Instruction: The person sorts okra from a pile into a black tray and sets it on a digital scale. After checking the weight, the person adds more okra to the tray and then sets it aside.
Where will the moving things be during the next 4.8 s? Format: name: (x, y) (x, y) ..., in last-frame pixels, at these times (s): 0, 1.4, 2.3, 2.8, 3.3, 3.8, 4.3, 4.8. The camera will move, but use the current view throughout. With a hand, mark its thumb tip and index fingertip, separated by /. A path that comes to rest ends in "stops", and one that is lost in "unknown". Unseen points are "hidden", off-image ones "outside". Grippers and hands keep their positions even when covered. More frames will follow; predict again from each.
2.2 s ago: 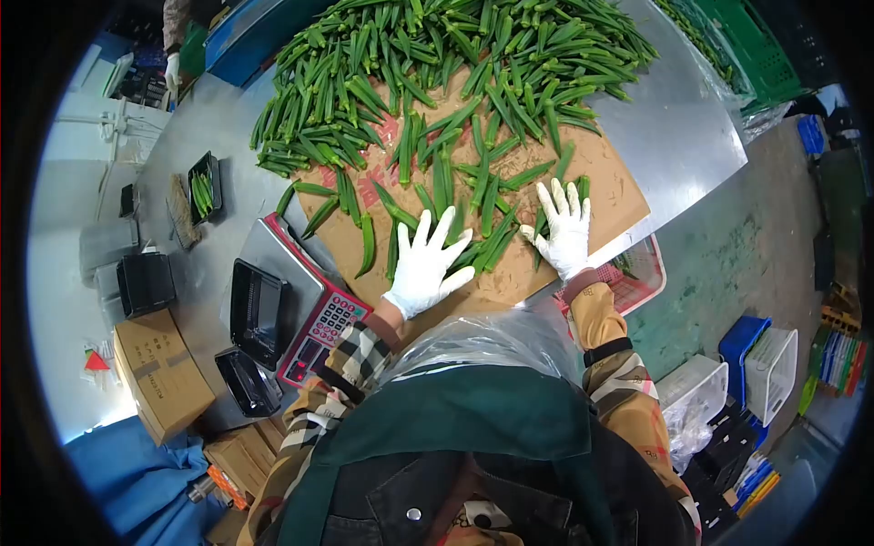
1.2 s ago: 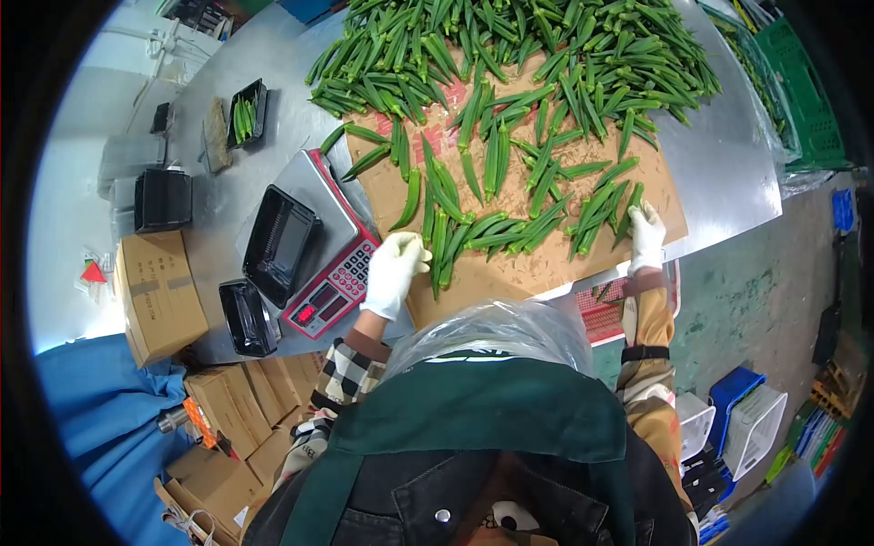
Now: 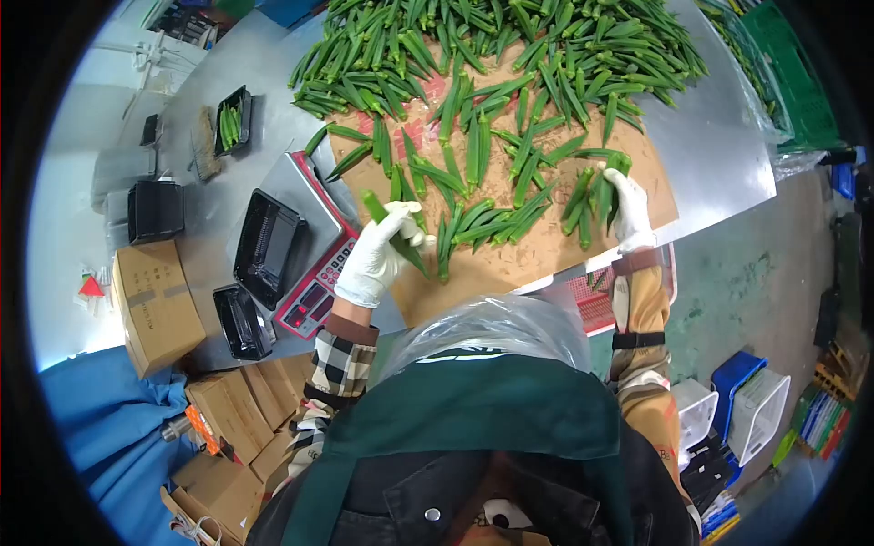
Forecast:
bunch of okra: (397, 235) (447, 223) (412, 232) (474, 236) (414, 220) (411, 227) (429, 234) (435, 232)
small handful of okra: (595, 198) (594, 187) (601, 181) (499, 239) hidden hidden hidden hidden
left hand: (401, 212)/(415, 208) (457, 234)/(444, 222) (427, 238)/(427, 234) (484, 235)/(477, 204) (395, 212)/(439, 179) (408, 227)/(442, 198) (431, 247)/(447, 213) (438, 248)/(451, 214)
right hand: (608, 172)/(600, 170) (575, 195)/(588, 186) (583, 172)/(590, 167) (492, 210)/(478, 206) (495, 190)/(448, 200) (412, 234)/(408, 169) (455, 189)/(445, 190) (434, 226)/(433, 192)

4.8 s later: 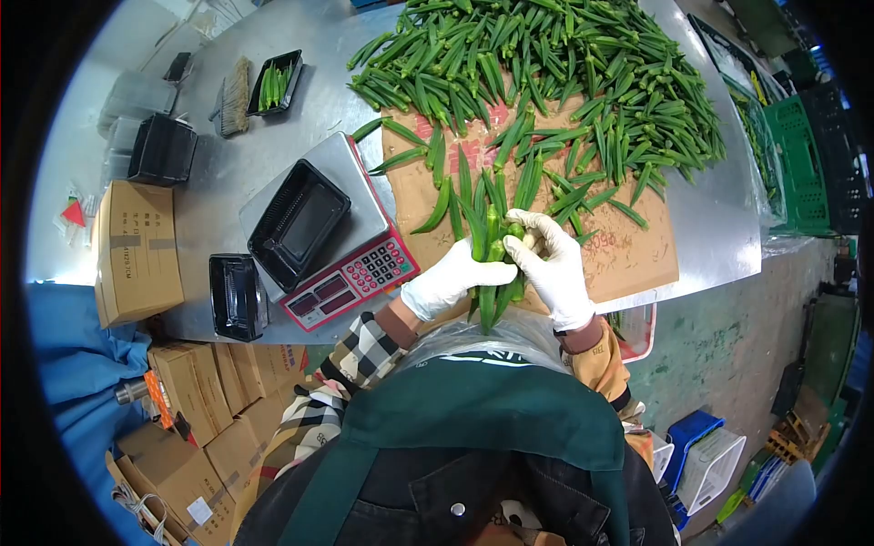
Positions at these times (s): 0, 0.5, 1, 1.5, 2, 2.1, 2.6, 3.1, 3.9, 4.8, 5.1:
black plastic tray: (298, 224) (298, 224) (298, 224) (298, 224) (297, 227) (299, 224) (327, 210) (385, 223) (285, 103) (295, 98) (295, 98)
bunch of okra: (493, 253) (384, 201) (298, 232) (298, 232) (296, 231) (297, 229) (324, 215) (383, 224) (282, 102) (292, 95) (292, 95)
left hand: (512, 269)/(520, 241) (401, 219)/(405, 175) (264, 230)/(239, 201) (237, 278)/(240, 275) (282, 272)/(282, 273) (283, 270)/(285, 266) (305, 257)/(309, 253) (341, 263)/(347, 246) (266, 132)/(263, 140) (228, 301)/(233, 299) (249, 292)/(249, 289)
right hand: (508, 248)/(512, 217) (554, 227)/(545, 217) (548, 245)/(543, 240) (570, 248)/(561, 250) (566, 246)/(560, 255) (557, 255)/(561, 263) (562, 268)/(582, 251) (431, 240)/(416, 206) (537, 262)/(540, 238) (534, 280)/(538, 262) (551, 274)/(555, 259)

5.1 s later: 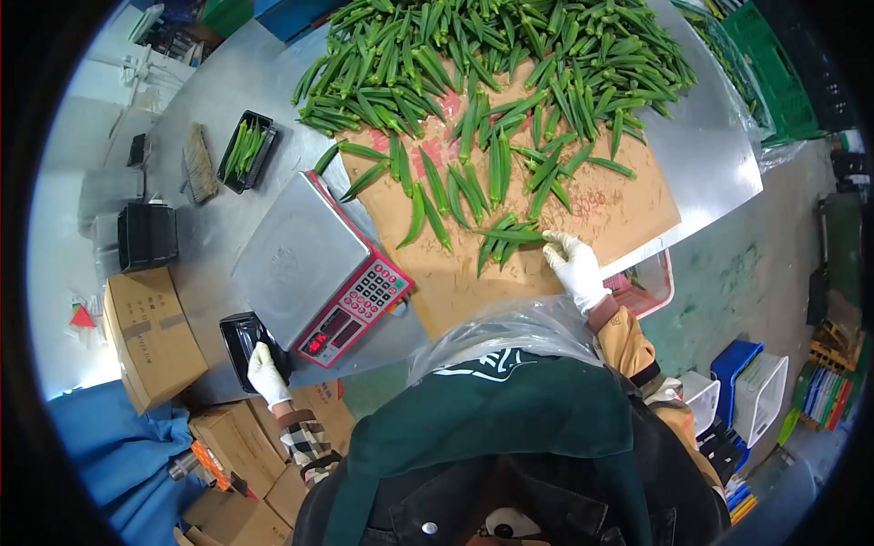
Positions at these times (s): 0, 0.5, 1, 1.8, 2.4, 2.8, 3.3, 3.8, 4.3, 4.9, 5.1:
black plastic tray: (254, 349) (232, 357) (276, 282) stops
single okra pod: (434, 218) (434, 218) (434, 218) (431, 211) (422, 172) (429, 186) (603, 243) hidden hidden hidden hidden
bunch of okra: (513, 236) (515, 229) (550, 234) (578, 224) (555, 158) (528, 166) (662, 167) (532, 188) (537, 154) (614, 162) (533, 211)
left hand: (262, 346)/(262, 343) (229, 362)/(228, 362) (299, 294)/(289, 280) (446, 183)/(446, 181) (421, 167)/(424, 153) (426, 178)/(425, 166) (564, 223)/(568, 212) (483, 183)/(467, 172) (505, 171)/(482, 156) (432, 173)/(418, 164) (458, 187)/(443, 176)
right hand: (545, 252)/(546, 235) (518, 238)/(520, 220) (560, 216)/(544, 210) (573, 206)/(565, 203) (539, 167)/(542, 165) (523, 176)/(534, 160) (663, 160)/(642, 143) (541, 200)/(544, 180) (546, 167)/(551, 150) (609, 179)/(623, 156) (555, 232)/(548, 195)

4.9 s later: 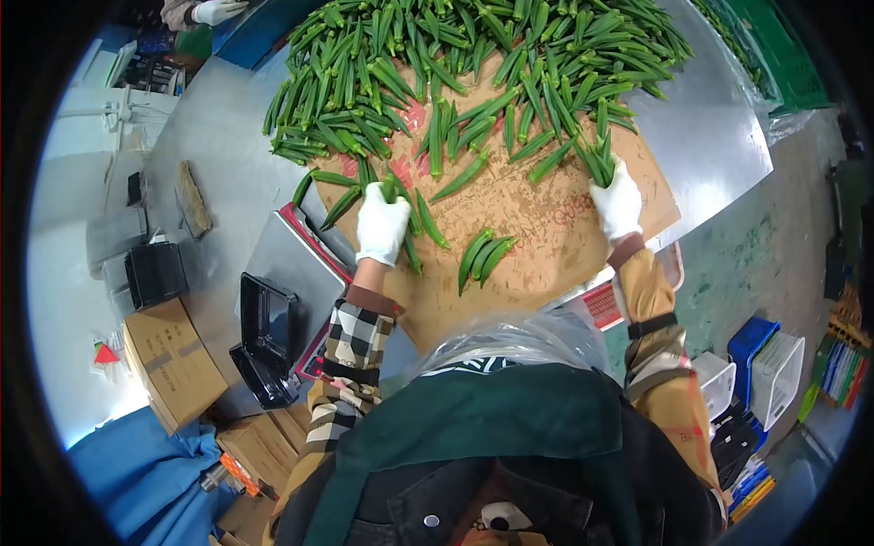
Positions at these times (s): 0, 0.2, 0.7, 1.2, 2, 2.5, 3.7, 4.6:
bunch of okra: (598, 161) (505, 229) (478, 252) (481, 246) (611, 272) (523, 267) (240, 334) (270, 325)
left hand: (400, 198)/(386, 188) (426, 210)/(411, 199) (413, 218)/(405, 213) (432, 221)/(423, 210) (491, 265)/(489, 260) (465, 251)/(515, 252) (228, 366)/(224, 322) (250, 382)/(255, 375)
right hand: (593, 181)/(609, 153) (531, 250)/(519, 212) (505, 262)/(489, 238) (515, 268)/(501, 234) (601, 307)/(594, 277) (531, 300)/(524, 275) (482, 288)/(472, 261) (507, 250)/(505, 249)

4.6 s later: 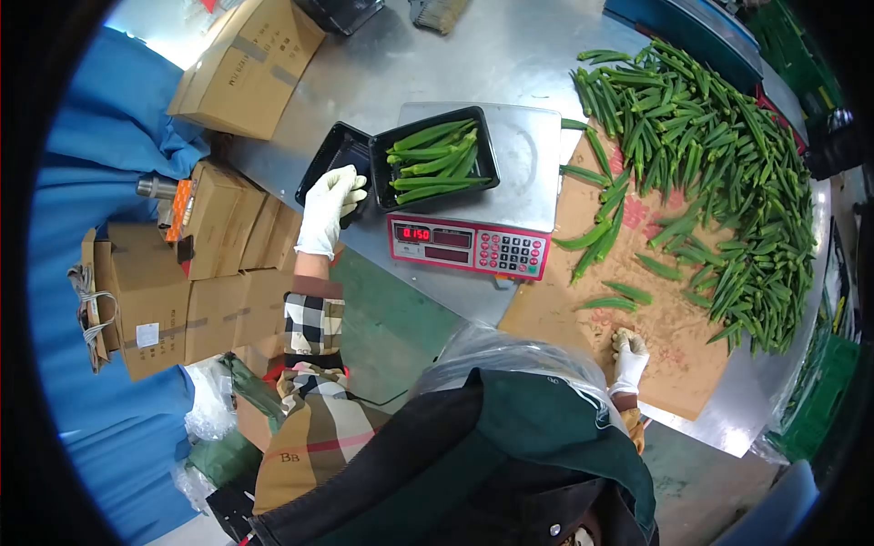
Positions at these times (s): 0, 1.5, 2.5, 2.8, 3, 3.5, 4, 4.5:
black plastic tray: (436, 160) (519, 187) (518, 188) (518, 188) (518, 188) (518, 188) (517, 184) (525, 53)
bunch of okra: (434, 161) (520, 190) (519, 189) (519, 189) (519, 189) (519, 189) (519, 184) (524, 52)
single okra pod: (606, 303) (626, 302) (638, 236) (528, 219) (528, 219) (534, 211) hidden hidden
left hand: (348, 171)/(352, 170) (448, 186)/(444, 168) (438, 189)/(432, 171) (413, 190)/(409, 174) (396, 181)/(397, 171) (527, 232)/(526, 198) (460, 162)/(457, 172) (494, 47)/(491, 51)
right hand: (619, 332)/(618, 329) (631, 326)/(650, 307) (626, 261)/(620, 238) (595, 226)/(605, 190) (628, 291)/(632, 277) (615, 322)/(614, 321) stops

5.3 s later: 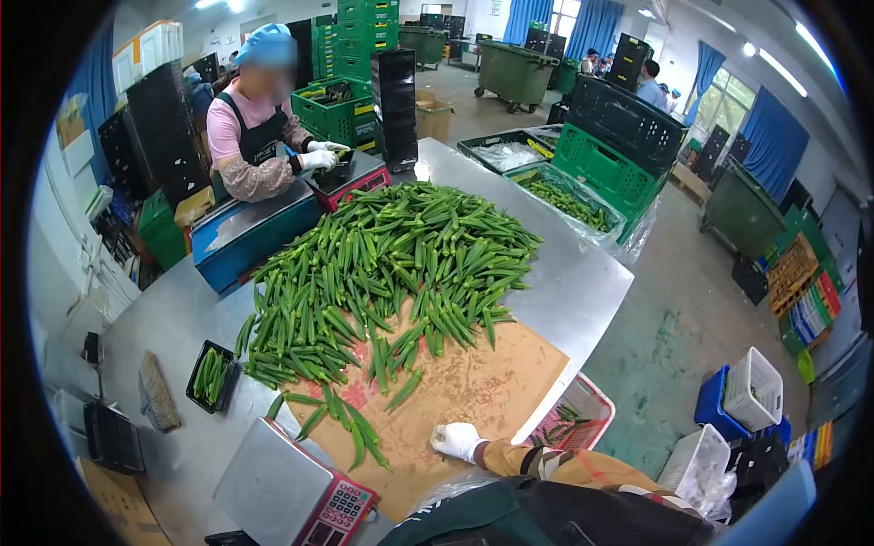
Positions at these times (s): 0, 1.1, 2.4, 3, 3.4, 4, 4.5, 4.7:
loose cluster of okra: (457, 317) (470, 316) (420, 378) (435, 392) (429, 397) stops
single okra pod: hidden hidden (380, 422) (380, 422) (380, 422) (379, 424) (424, 418) (489, 416)
left hand: (252, 498)/(242, 493) (291, 320)/(265, 320) (448, 457)/(448, 429) (438, 446)/(415, 411) (404, 470)/(393, 454) (368, 448)/(363, 438) (418, 437)/(416, 429) (430, 447)/(429, 436)
right hand: (433, 441)/(437, 439) (490, 302)/(506, 294) (421, 371)/(422, 352) (431, 409)/(417, 383) (476, 383)/(471, 359) (434, 456)/(414, 442) (428, 435)/(421, 417) (482, 432)/(477, 424)

